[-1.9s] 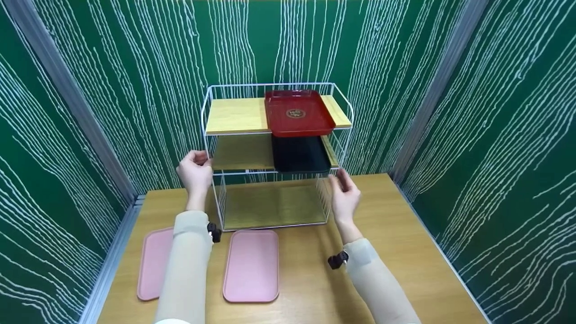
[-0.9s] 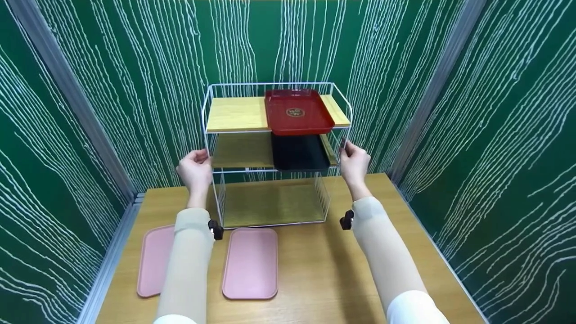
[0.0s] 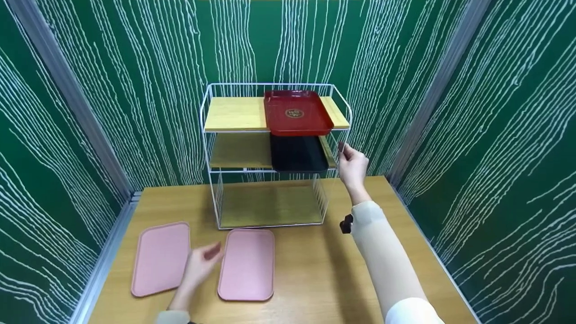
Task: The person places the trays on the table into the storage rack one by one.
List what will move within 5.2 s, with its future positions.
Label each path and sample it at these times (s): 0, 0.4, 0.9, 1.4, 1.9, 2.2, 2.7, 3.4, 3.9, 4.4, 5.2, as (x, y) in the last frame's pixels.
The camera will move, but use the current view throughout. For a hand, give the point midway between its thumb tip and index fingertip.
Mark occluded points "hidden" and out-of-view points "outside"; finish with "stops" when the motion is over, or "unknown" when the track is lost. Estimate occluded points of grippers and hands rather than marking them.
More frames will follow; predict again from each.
pink rectangular tray: (247, 264) (247, 264) (247, 264) (247, 264) (247, 265) (247, 264) (247, 263) (252, 253) (267, 243) (283, 234) (296, 224)
left hand: (233, 242) (234, 269) (232, 275) (231, 274) (229, 273) (230, 274) (230, 273) (238, 268) (254, 259) (272, 248) (286, 238)

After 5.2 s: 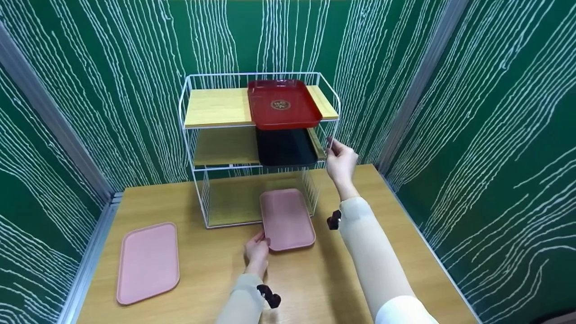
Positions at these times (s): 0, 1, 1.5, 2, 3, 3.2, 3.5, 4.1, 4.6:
pink rectangular tray: (287, 219) (291, 218) (292, 217) (292, 217) (291, 217) (292, 217) (292, 217) (291, 213) (289, 206)
left hand: (278, 233) (284, 231) (290, 236) (289, 244) (290, 240) (290, 240) (290, 240) (289, 235) (291, 231)

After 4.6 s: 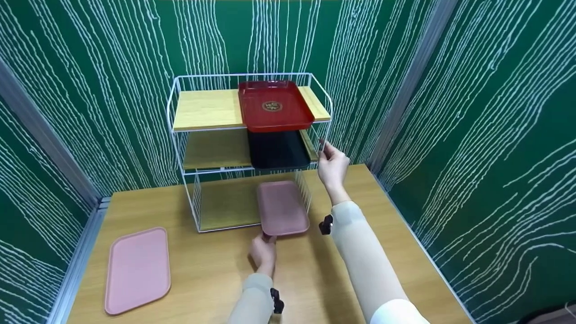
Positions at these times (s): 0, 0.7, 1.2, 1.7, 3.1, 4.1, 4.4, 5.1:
left hand: (285, 233) (284, 230) (282, 227) (283, 225) (207, 248) (124, 281) (119, 285) (121, 292)

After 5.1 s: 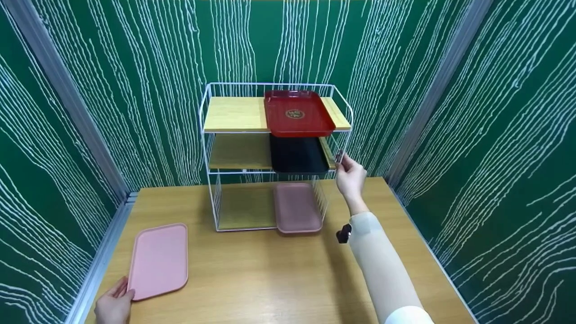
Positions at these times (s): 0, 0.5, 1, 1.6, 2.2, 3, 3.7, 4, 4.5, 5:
pink rectangular tray: (159, 261) (158, 261) (158, 260) (158, 260) (159, 260) (174, 253) (201, 256) (210, 256) (228, 256) (243, 241)
left hand: (141, 281) (139, 283) (138, 281) (140, 283) (142, 284) (157, 274) (180, 272) (187, 272) (205, 268) (223, 256)

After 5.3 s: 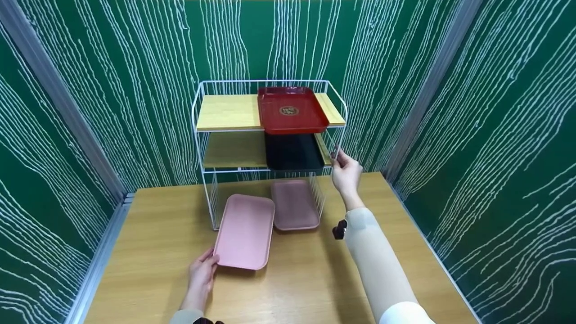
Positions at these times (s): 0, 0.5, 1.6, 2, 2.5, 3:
pink rectangular tray: (245, 231) (244, 220) (246, 215) (246, 215) (245, 215) hidden
left hand: (227, 249) (229, 239) (236, 232) (235, 230) (242, 234) unknown

